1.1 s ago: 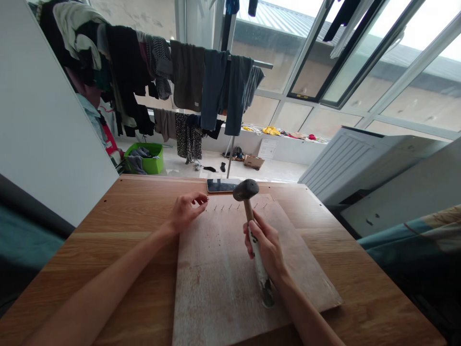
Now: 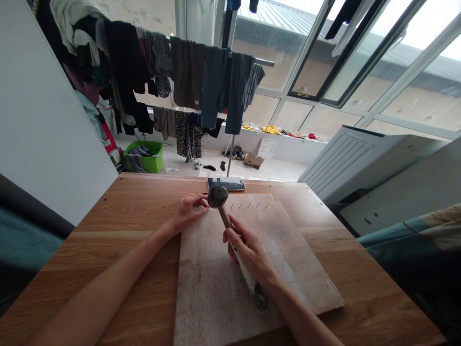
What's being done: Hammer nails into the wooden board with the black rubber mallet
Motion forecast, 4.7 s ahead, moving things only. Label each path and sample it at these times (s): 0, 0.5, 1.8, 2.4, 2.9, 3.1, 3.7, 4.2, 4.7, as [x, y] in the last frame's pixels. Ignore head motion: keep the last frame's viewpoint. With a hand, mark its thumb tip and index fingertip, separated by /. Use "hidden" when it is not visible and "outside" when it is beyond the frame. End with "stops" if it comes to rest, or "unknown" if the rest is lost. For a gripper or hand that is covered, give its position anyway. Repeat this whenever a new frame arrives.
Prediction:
black rubber mallet: [233, 241] [276, 258] [264, 255] stops
square wooden board: [243, 257] [243, 257] [309, 248] [249, 257] stops
left hand: [207, 209]/[210, 200] [205, 211]/[206, 199] [290, 296]/[293, 263] [204, 249]/[210, 239] [221, 207]/[223, 200] [223, 206]/[226, 200] [235, 205]/[238, 199] [242, 205]/[244, 199] [195, 263]/[202, 253]
right hand: [227, 229]/[220, 215] [276, 237]/[269, 238] [375, 263]/[369, 252] [322, 245]/[317, 238] [270, 205]/[267, 205] [265, 207]/[261, 207] [251, 203]/[250, 207] [249, 207]/[244, 209] [318, 241]/[314, 236]

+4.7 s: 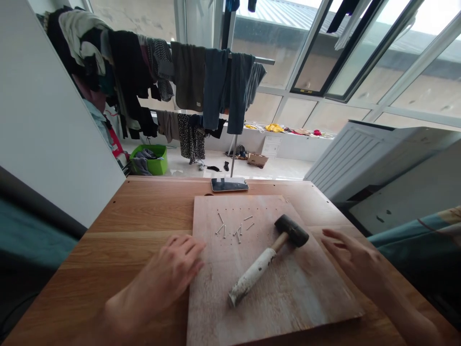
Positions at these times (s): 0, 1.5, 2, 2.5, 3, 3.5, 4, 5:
black rubber mallet: [269, 255] [269, 255] [269, 255] [312, 273] [318, 268] [321, 271] [320, 247] [322, 248]
square wooden board: [256, 259] [199, 268] [260, 262] stops
left hand: [200, 262]/[207, 253] [121, 304]/[131, 271] [211, 247]/[210, 250] [228, 223]/[234, 217] [281, 205]/[284, 203] [285, 209]/[286, 208] stops
right hand: [324, 240]/[321, 235] [274, 276]/[265, 258] [306, 273]/[298, 250] [301, 254]/[302, 256] [299, 252]/[301, 238] [309, 247]/[307, 253] [308, 225]/[314, 222] [315, 225]/[316, 222]

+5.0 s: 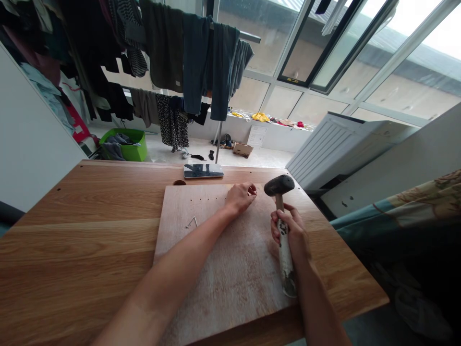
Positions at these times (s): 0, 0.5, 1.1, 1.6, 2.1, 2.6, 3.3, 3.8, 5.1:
black rubber mallet: [283, 232] [281, 232] [282, 233] [279, 233] [279, 233] [290, 234] [289, 237] [289, 244] [281, 234]
left hand: [253, 197]/[256, 194] [254, 198]/[258, 194] [253, 199]/[257, 192] [253, 198]/[258, 192] [254, 198]/[257, 193] [254, 198]/[257, 194] [254, 199]/[255, 190] [223, 210]/[225, 204] [246, 197]/[249, 190]
right hand: [277, 210]/[280, 207] [273, 210]/[277, 206] [275, 211]/[277, 207] [271, 211]/[273, 208] [271, 210]/[273, 209] [273, 224]/[275, 213] [275, 221]/[276, 211] [274, 228]/[275, 219] [267, 220]/[268, 208]

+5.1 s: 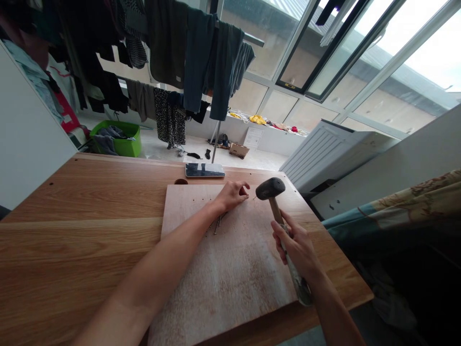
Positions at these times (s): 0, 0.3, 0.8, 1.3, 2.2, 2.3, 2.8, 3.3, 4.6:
black rubber mallet: [283, 235] [273, 230] [279, 251] [278, 250] [267, 234] [264, 233] [264, 236] [267, 244] [268, 245]
metal nail: hidden hidden hidden hidden hidden hidden hidden [212, 210] [228, 196]
left hand: [247, 197]/[251, 191] [246, 197]/[250, 191] [240, 211]/[236, 203] [239, 203]/[242, 201] [237, 197]/[241, 192] [235, 198]/[241, 192] [235, 198]/[239, 191] [207, 212]/[209, 210] [229, 199]/[229, 199]
right hand: [271, 221]/[270, 210] [261, 219]/[263, 206] [267, 238]/[268, 224] [268, 237]/[267, 225] [257, 223]/[258, 208] [252, 222]/[254, 208] [252, 224]/[254, 211] [257, 235]/[257, 221] [258, 233]/[256, 220]

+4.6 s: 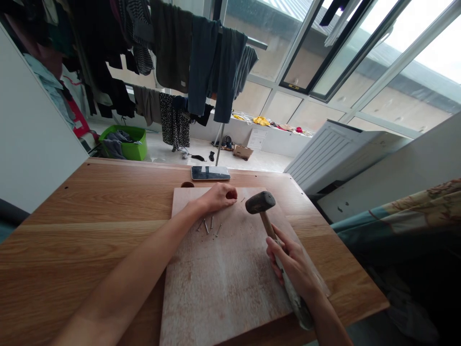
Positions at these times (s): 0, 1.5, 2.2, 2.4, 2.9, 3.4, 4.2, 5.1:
black rubber mallet: [276, 249] [268, 255] [269, 255] [268, 254] [251, 236] [258, 246] [260, 248] [246, 237]
metal nail: hidden hidden hidden hidden [217, 231] [217, 231] [215, 192] [217, 200]
left hand: [235, 201]/[235, 202] [213, 219]/[215, 229] [224, 200]/[229, 199] [223, 200]/[230, 201] [224, 200]/[232, 187] [218, 215]/[225, 209] [215, 194]/[219, 190] [216, 202]/[219, 203]
right hand: [265, 237]/[262, 223] [259, 243]/[258, 227] [258, 243]/[258, 228] [256, 243]/[257, 228] [239, 226]/[242, 211] [247, 232]/[252, 218] [250, 236]/[254, 221] [235, 226]/[240, 210]

